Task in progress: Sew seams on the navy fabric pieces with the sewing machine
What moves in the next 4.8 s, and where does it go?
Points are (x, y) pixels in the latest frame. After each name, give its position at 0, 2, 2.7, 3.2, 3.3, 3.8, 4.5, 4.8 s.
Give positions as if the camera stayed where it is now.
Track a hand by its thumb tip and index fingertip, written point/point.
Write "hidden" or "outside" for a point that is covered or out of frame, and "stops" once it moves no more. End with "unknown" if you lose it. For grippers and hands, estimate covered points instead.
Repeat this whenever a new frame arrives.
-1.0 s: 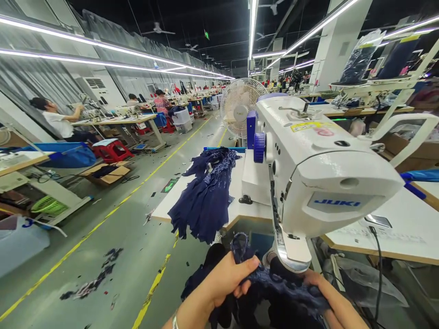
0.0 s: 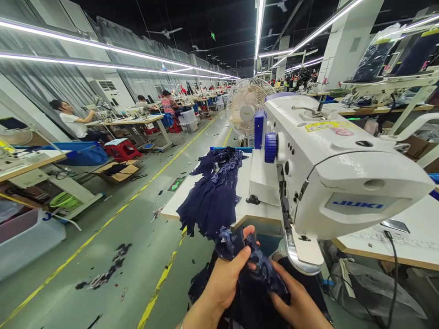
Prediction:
navy garment with satin trim: (252, 279) (286, 243) (290, 244) (291, 246) (292, 245) (293, 246) (298, 248) (295, 248)
left hand: (251, 248)/(249, 231) (293, 233)/(283, 236) (299, 235)/(291, 231) (299, 235)/(294, 228) (300, 234)/(295, 228) (303, 236)/(300, 235) (309, 232)/(301, 221) (290, 229)/(288, 226)

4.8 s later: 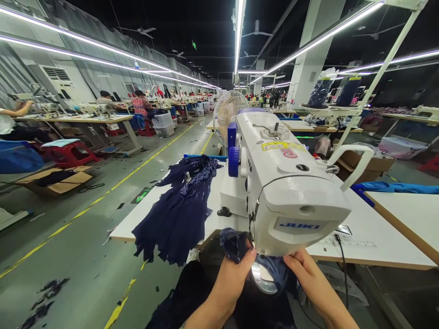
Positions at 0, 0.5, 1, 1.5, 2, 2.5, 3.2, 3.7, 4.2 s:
navy garment with satin trim: (259, 268) (261, 272) (259, 271) (256, 268) (243, 277) (239, 289) (230, 309) (228, 305) (248, 319)
left hand: (254, 248)/(255, 243) (254, 246)/(253, 243) (255, 249)/(254, 244) (251, 250)/(252, 253) (225, 257)/(226, 265) (215, 251)/(216, 248) (217, 278)/(227, 243) (233, 268)/(234, 247) outside
right hand: (284, 252)/(276, 237) (284, 252)/(276, 243) (282, 253)/(275, 248) (285, 256)/(284, 259) (282, 257)/(280, 259) (281, 256)/(276, 248) unknown

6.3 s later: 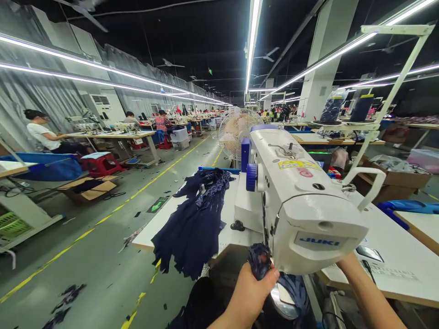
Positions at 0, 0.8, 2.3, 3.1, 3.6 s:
left hand: (279, 271)/(270, 262) (281, 271)/(277, 267) (281, 270)/(276, 261) (274, 265)/(270, 259) (272, 265)/(269, 260)

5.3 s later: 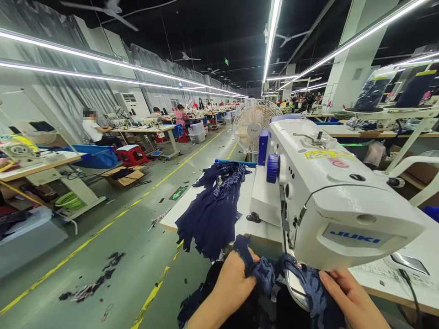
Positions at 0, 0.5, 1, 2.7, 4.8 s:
navy garment with satin trim: (285, 283) (272, 306) (270, 320) (280, 306) (296, 288)
left hand: (258, 272)/(263, 274) (262, 286)/(268, 277) (286, 316)/(282, 280) (255, 245)/(287, 286) (298, 269)/(297, 270)

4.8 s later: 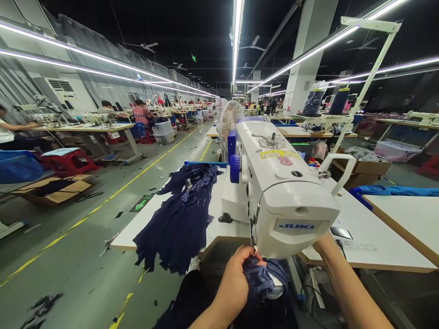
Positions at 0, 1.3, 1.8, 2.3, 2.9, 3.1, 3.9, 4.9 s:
left hand: (263, 264)/(262, 265) (261, 264)/(264, 266) (260, 258)/(268, 255) (265, 257)/(268, 256) (262, 248)/(266, 250) (261, 253)/(262, 251) (255, 254)/(253, 255) (255, 253)/(255, 253)
right hand: (296, 214)/(295, 216) (281, 264)/(275, 265) (274, 255)/(265, 245) (284, 271)/(271, 264) (275, 256)/(269, 258) (284, 254)/(275, 246) (284, 255)/(276, 246) (285, 256)/(279, 252)

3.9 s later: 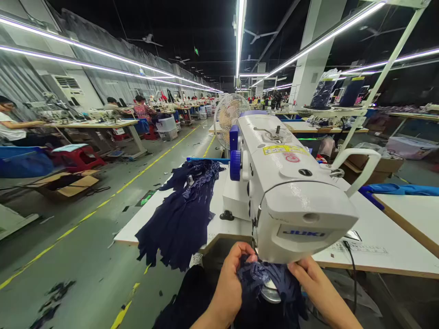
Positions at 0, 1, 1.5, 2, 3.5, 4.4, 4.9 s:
navy garment with satin trim: (269, 288) (268, 287) (257, 285) (249, 309) (279, 328) (268, 280) (268, 276)
left hand: (256, 256)/(254, 256) (256, 255)/(256, 254) (242, 265)/(236, 254) (207, 266)/(213, 247) outside/(269, 315) (260, 260)/(262, 255) (265, 263)/(264, 258)
right hand: (287, 257)/(278, 247) (288, 258)/(281, 253) (288, 261)/(286, 265) (282, 259)/(274, 255) (289, 307)/(287, 308) unknown

